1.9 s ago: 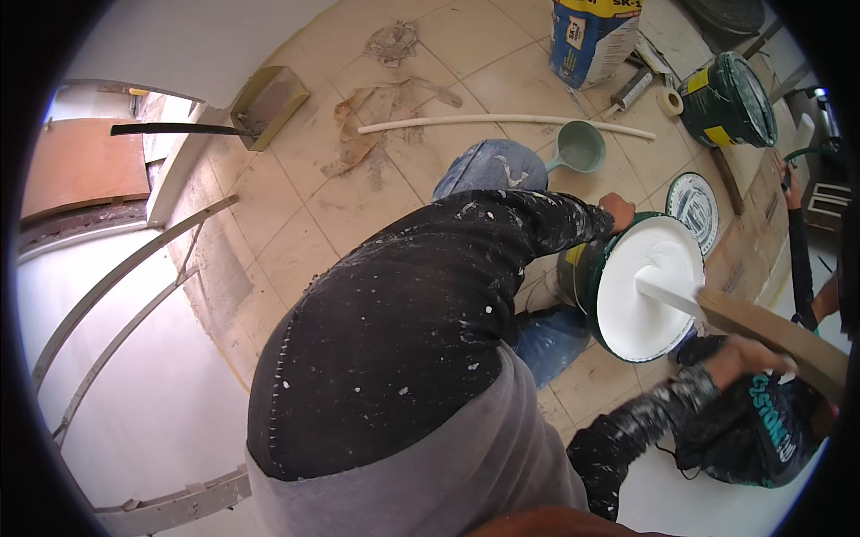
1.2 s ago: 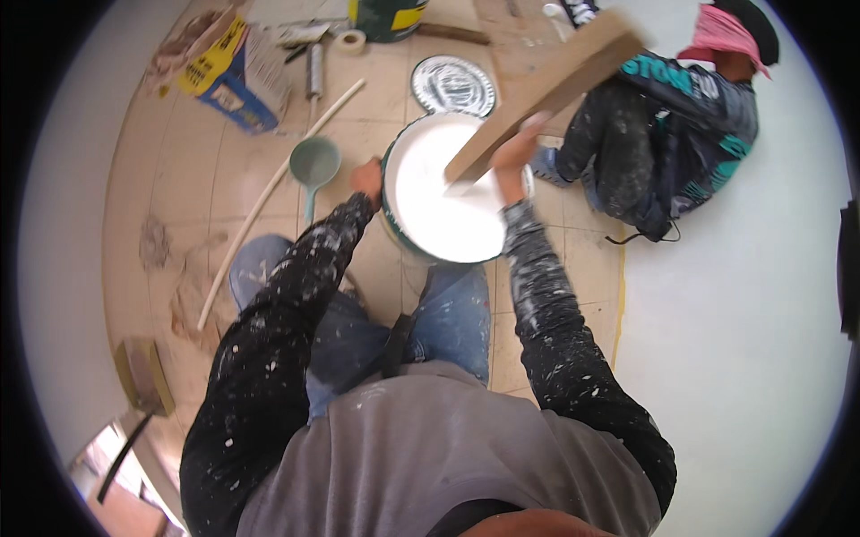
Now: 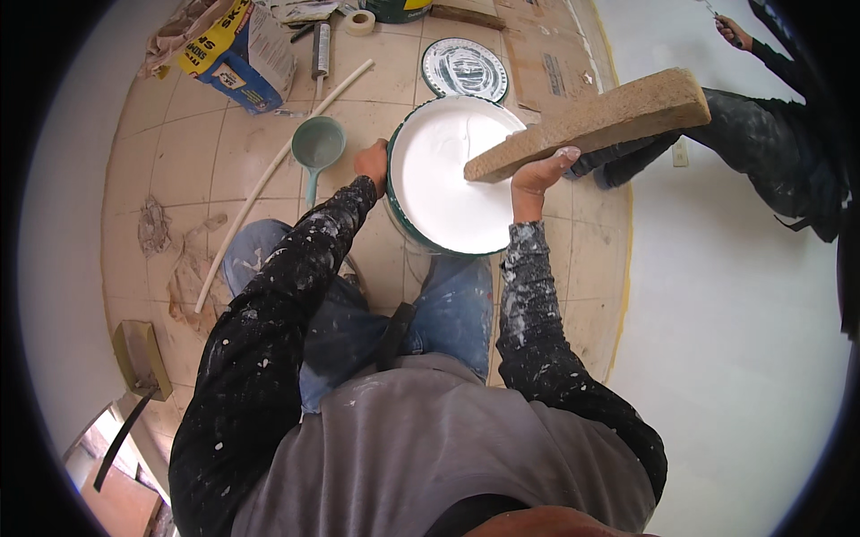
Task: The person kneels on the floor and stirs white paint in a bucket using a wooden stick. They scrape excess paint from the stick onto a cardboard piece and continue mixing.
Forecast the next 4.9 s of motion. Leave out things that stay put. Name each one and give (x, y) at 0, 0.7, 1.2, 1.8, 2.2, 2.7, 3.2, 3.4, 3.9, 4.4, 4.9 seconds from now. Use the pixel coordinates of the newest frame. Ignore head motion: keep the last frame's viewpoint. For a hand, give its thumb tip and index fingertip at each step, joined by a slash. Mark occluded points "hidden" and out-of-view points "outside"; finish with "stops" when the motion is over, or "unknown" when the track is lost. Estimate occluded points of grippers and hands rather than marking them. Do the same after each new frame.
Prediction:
long wooden stirring stick: (564, 133) (539, 86) (565, 75) (598, 86) (603, 170) (549, 125) (547, 93) (584, 156) (551, 112) (538, 77) (601, 89)
left hand: (385, 146)/(388, 152) outside (383, 30)/(376, 41) (386, 44)/(372, 23) (387, 37)/(371, 53) (389, 41)/(368, 55) (388, 43)/(370, 53) (392, 40)/(371, 64) (385, 44)/(364, 66) (373, 52)/(383, 44) (371, 52)/(362, 57)
right hand: (573, 144)/(550, 118) (571, 81)/(546, 75) (643, 60)/(651, 33) (687, 77)/(662, 42) (690, 192)/(680, 154) (579, 120)/(560, 116) (585, 80)/(582, 62) (634, 162)/(607, 150) (579, 102)/(548, 102) (576, 42)/(572, 25) (731, 95)/(683, 27)

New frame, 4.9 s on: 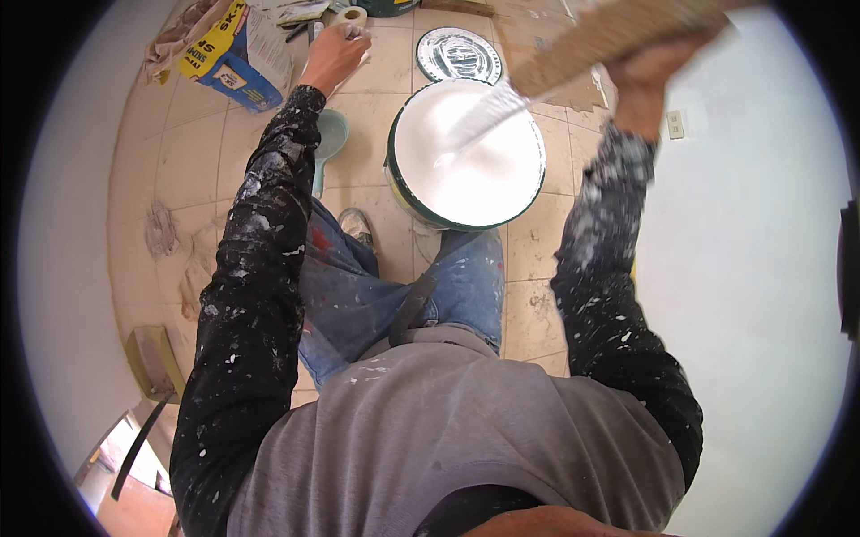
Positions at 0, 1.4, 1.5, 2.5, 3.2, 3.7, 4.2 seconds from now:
long wooden stirring stick: (591, 47) (563, 91) (565, 95) (542, 38) (550, 73) (527, 51) (580, 56)
left hand: (370, 35)/(362, 41) (375, 47)/(371, 51) (374, 48)/(370, 51) (370, 49)/(359, 59) (380, 52)/(365, 59) (373, 51)/(364, 57) (364, 54)/(357, 64)
right hand: (714, 37)/outside (580, 80)/(563, 78) (584, 90)/(563, 88) (584, 21)/(565, 22) (576, 53)/(564, 47) (611, 5)/outside (660, 52)/(621, 13)

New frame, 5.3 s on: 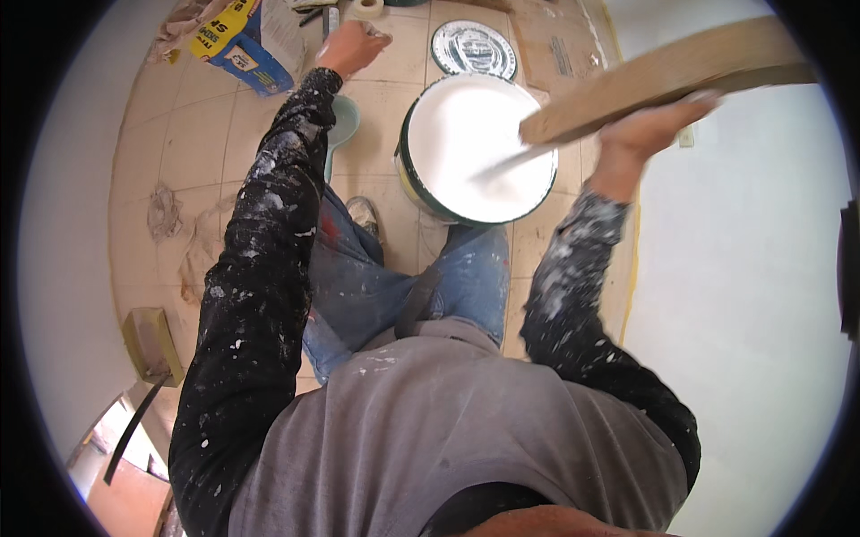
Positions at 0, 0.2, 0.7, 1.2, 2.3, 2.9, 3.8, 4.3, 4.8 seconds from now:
long wooden stirring stick: (618, 94) (567, 38) (615, 55) (622, 96) (603, 117) (607, 95) (605, 33) (649, 125) (563, 72)
left hand: (390, 43)/(375, 47) (396, 34)/(384, 41) (390, 40)/(370, 53) (392, 39)/(377, 50) (392, 39)/(376, 51) (381, 49)/(367, 47) (442, 33)/(424, 35) (390, 42)/(369, 45) (388, 44)/(370, 44)
right hand: (695, 99)/(674, 67) (652, 17)/outside (738, 40)/outside (676, 90)/(653, 61) (660, 123)/(646, 110) (660, 104)/(651, 82) (638, 67)/(633, 52) (772, 208)/(721, 98) (589, 91)/(570, 60)

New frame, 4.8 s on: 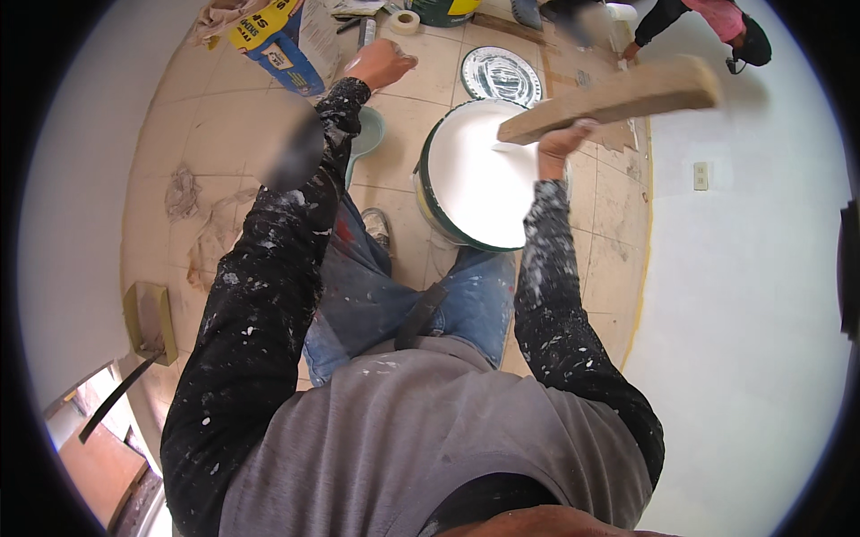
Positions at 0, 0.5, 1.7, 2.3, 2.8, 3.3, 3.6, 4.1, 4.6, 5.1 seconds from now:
long wooden stirring stick: (578, 107) (638, 147) (663, 78) (582, 129) (579, 153) (578, 157) (575, 165) (553, 147) (470, 90) (438, 44)
large flattened cardboard box: (589, 74) (589, 74) (589, 74) (589, 74) (589, 74) (777, 375) (750, 353) (664, 318) (636, 311) (634, 295)
left hand: (413, 65)/(397, 63) (412, 65)/(394, 68) (407, 66)/(388, 71) (600, 33)/outside (594, 32)/(575, 1) (601, 26)/outside (605, 28)/outside (539, 14)/(598, 23) outside outside
right hand: (601, 127)/(586, 95) (767, 203)/(710, 113) (668, 80)/(633, 71) (540, 143)/(552, 133) (726, 377)/(716, 329) (730, 435)/(733, 418) (699, 416)/(704, 406) (634, 420)/(635, 402) (602, 396)/(607, 387) (616, 388)/(617, 379)

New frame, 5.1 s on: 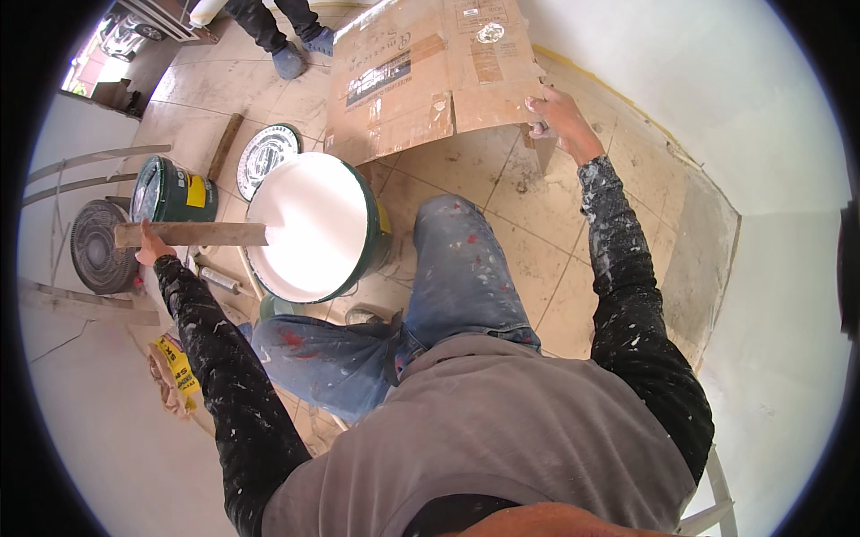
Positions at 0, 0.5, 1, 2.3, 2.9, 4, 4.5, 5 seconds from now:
long wooden stirring stick: (208, 234) (190, 205) stops
large flattened cardboard box: (430, 74) (425, 54) (443, 42) (440, 56) (450, 53) (460, 75) (463, 82) (470, 101)
small torn cardboard piece: hidden hidden hidden hidden (528, 124) (542, 167) (569, 220) (587, 263)
left hand: (148, 242)/(128, 231) (507, 86)/(536, 88) (520, 84)/(528, 87) (528, 100)/(538, 93) (529, 96)/(534, 94) (490, 148)/(489, 159) (494, 140)/(502, 140) (476, 162)/(470, 154)
right hand: (522, 98)/(520, 95) (522, 114)/(525, 95) (520, 110)/(523, 101) (522, 124)/(513, 123) (510, 138)/(516, 134) (547, 132)/(540, 131) (539, 146)/(533, 145) (588, 249)/(585, 246)

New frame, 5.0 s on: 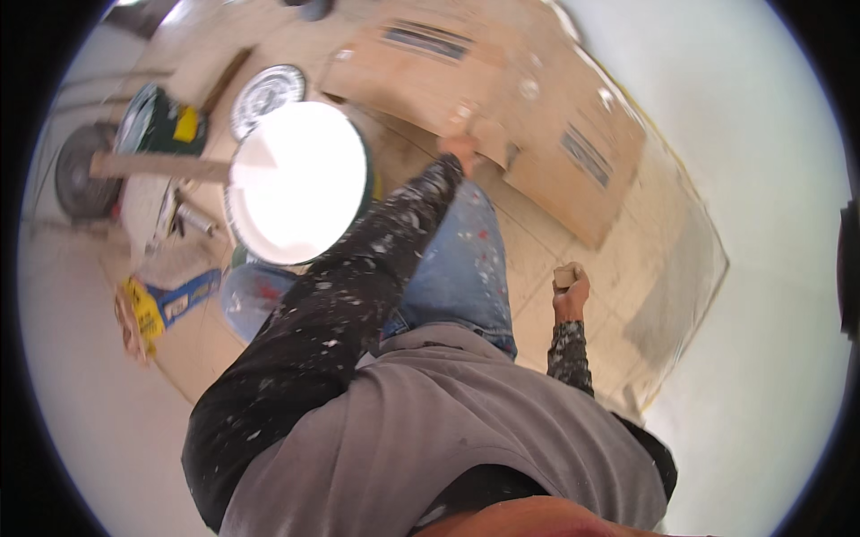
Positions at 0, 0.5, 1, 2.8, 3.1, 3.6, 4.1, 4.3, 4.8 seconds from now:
long wooden stirring stick: (175, 166) (175, 166) (187, 142) (266, 68) (228, 84) (268, 85) (285, 78) (234, 80) (249, 85)
large flattened cardboard box: (497, 101) (362, 90) stops
small torn cardboard piece: (564, 278) (403, 158) (143, 204) (156, 201) (170, 194) (174, 194) (179, 193) (180, 191) (183, 186)
left hand: (484, 154)/(480, 144) (399, 160)/(405, 160) (141, 199)/(143, 205) (158, 202)/(162, 199) (161, 203)/(165, 203) (162, 204)/(167, 206) (173, 202)/(175, 202) (175, 201)/(174, 205) (180, 203)/(174, 203)
right hand: (568, 266)/(567, 261) (426, 220)/(422, 226) (177, 153)/(188, 127) (268, 62)/(269, 64) outside (285, 45)/(298, 37) (287, 62)/(298, 65) outside (277, 6)/outside

